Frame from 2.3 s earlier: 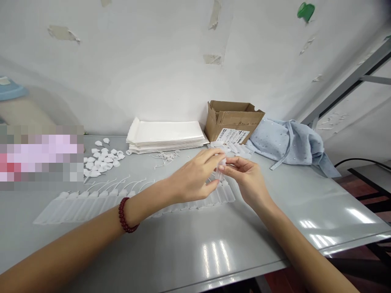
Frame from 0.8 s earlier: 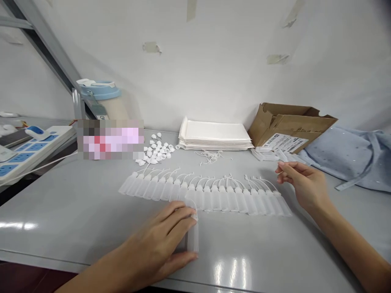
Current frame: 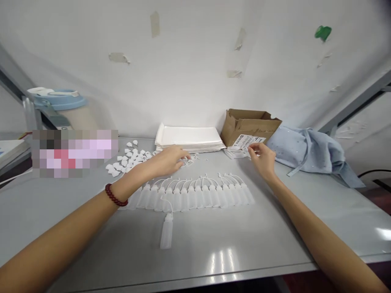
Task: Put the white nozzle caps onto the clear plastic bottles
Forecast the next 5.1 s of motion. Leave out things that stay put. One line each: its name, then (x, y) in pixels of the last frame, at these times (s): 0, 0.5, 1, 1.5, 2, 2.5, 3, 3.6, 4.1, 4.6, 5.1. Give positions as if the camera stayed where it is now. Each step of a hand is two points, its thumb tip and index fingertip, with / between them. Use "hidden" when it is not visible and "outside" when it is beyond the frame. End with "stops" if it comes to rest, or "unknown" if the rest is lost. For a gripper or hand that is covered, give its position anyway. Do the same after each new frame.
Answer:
clear plastic bottle: hidden hidden hidden (254, 161) (250, 157) (249, 157) (253, 156) (222, 175) (218, 181) (209, 192) (213, 184)
white nozzle cap with tether: hidden hidden hidden hidden (189, 163) (186, 144) (181, 145) (210, 169) (210, 177) (207, 184) (211, 173)
left hand: (183, 162)/(189, 162) (176, 154)/(181, 154) (182, 163)/(188, 165) (182, 158)/(188, 156) (185, 163)/(188, 166) (181, 139)/(183, 142) (181, 138)/(182, 141) (216, 166)/(218, 173) (216, 171)/(219, 179) (208, 184)/(208, 203) (202, 187)/(210, 179)
right hand: (250, 148)/(248, 148) (251, 156)/(250, 149) (242, 158)/(244, 152) (258, 162)/(251, 159) (255, 167)/(249, 164) (253, 163)/(247, 161) (248, 156)/(245, 151) (217, 180)/(215, 160) (213, 184)/(212, 167) (206, 194)/(200, 180) (213, 182)/(208, 177)

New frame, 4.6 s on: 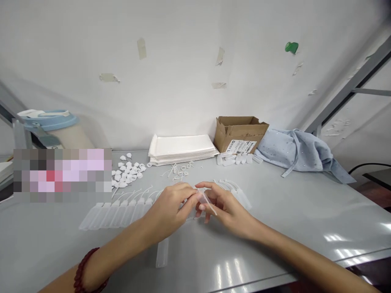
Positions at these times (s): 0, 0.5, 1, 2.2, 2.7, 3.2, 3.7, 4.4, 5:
clear plastic bottle: (203, 200) (206, 192) (198, 214) (171, 249) stops
white nozzle cap with tether: (202, 192) (204, 181) (197, 202) (172, 228) stops
white nozzle cap with tether: hidden hidden hidden hidden hidden hidden hidden (177, 171) (170, 166)
left hand: (200, 193)/(202, 212) (194, 196)/(202, 187) (202, 222)/(204, 203) (173, 266)/(177, 238) (173, 264)/(176, 241) (169, 223)/(174, 213) (173, 176)/(183, 175) (172, 177)/(181, 175) (169, 165)/(172, 164)
right hand: (199, 203)/(194, 189) (205, 190)/(200, 185) (198, 215)/(197, 207) (187, 251)/(181, 251) (186, 252)/(179, 249) (198, 212)/(196, 217) (235, 160)/(230, 159) (235, 164)/(227, 160) (235, 165)/(228, 161)

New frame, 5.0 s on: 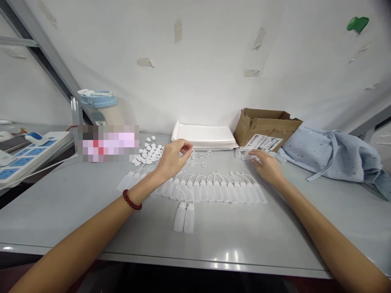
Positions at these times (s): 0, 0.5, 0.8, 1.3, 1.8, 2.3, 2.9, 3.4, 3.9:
clear plastic bottle: (252, 158) (250, 158) (250, 155) (230, 174) (230, 185) (228, 182) (223, 186) (221, 195) (204, 219)
white nozzle cap with tether: (191, 151) (192, 151) (198, 157) (211, 167) (221, 178) (220, 178) (222, 177) (221, 182) (204, 204)
left hand: (190, 150)/(193, 149) (193, 150)/(193, 150) (198, 156)/(198, 153) (211, 163)/(212, 163) (226, 181)/(230, 180) (225, 178)/(228, 177) (221, 178)/(224, 177) (220, 206)/(229, 187) (202, 232)/(209, 210)
right hand: (255, 160)/(246, 156) (251, 161)/(244, 157) (252, 157)/(248, 153) (231, 176)/(229, 170) (223, 186)/(218, 173) (227, 185)/(225, 163) (224, 187)/(221, 179) (223, 191)/(220, 187) (218, 192)/(221, 202)

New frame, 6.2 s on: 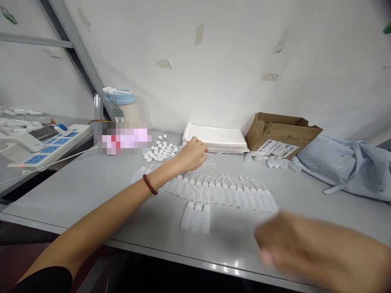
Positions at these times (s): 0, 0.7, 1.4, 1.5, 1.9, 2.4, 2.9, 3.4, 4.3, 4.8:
clear plastic bottle: hidden (256, 160) (256, 160) (258, 159) (263, 161) (232, 177) (231, 177) (233, 179) stops
white nozzle cap with tether: hidden hidden hidden (209, 159) (205, 153) (215, 160) (223, 169) (230, 171) (233, 171) (235, 171)
left hand: (207, 154)/(207, 154) (197, 162)/(209, 162) (200, 167)/(211, 169) (204, 163)/(212, 166) (209, 155)/(209, 159) (215, 164)/(215, 161) (223, 169)/(228, 172) (226, 174)/(235, 177) (227, 176)/(238, 176) (232, 182)/(242, 175)
right hand: (265, 214)/(263, 224) (259, 164)/(251, 155) (261, 165)/(251, 164) (261, 165)/(253, 165) (262, 163)/(260, 157) (235, 181)/(232, 174) (234, 182)/(232, 174) (234, 183)/(233, 172) (237, 184)/(234, 172) (237, 182)/(237, 176)

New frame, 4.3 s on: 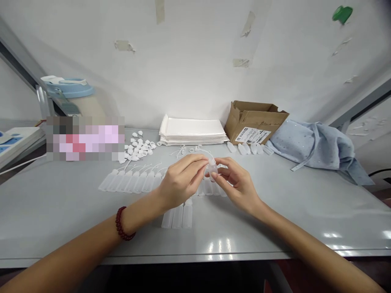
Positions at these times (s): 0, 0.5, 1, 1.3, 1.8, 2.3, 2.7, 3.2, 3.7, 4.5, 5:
clear plastic bottle: (213, 171) (212, 172) (212, 181) (206, 192) (199, 218) (198, 215) stops
white nozzle cap with tether: (211, 161) (214, 161) (215, 168) (207, 175) (199, 202) stops
white nozzle cap with tether: hidden hidden hidden hidden hidden hidden hidden hidden (183, 149) (186, 149) (193, 151)
left hand: (203, 167)/(213, 166) (208, 173)/(217, 165) (216, 191)/(223, 174) (209, 207)/(213, 183) (199, 234)/(205, 213) (199, 230)/(202, 212) (197, 230)/(203, 216) (179, 151)/(184, 152) (178, 156)/(183, 155) (184, 151)/(187, 153) (190, 155)/(190, 156)
right hand: (214, 174)/(211, 163) (214, 173)/(214, 166) (212, 174)/(214, 175) (218, 171)/(215, 174) (234, 153)/(227, 159) (230, 156)/(226, 159) (231, 154)/(227, 158) (245, 148)/(242, 150) (235, 152)/(230, 148) (234, 149)/(231, 153) (233, 153)/(231, 152)

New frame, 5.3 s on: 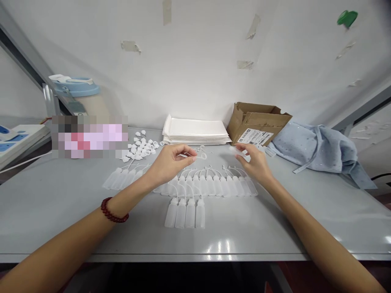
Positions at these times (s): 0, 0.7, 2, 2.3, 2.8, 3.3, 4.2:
clear plastic bottle: (237, 152) (221, 168) (212, 172) (213, 173) (215, 173) (216, 174) (216, 178)
white nozzle cap with tether: (200, 155) (205, 167) (203, 168) (203, 169) (209, 167) (212, 166) (215, 168)
left hand: (197, 158)/(196, 159) (204, 161)/(203, 164) (205, 165)/(204, 167) (204, 165)/(202, 170) (210, 168)/(211, 172) (206, 174)/(211, 178) (211, 174)/(215, 170)
right hand: (235, 154)/(232, 147) (220, 172)/(213, 161) (216, 179)/(209, 165) (216, 179)/(208, 167) (215, 179)/(209, 168) (216, 176)/(210, 166) (215, 178)/(219, 174)

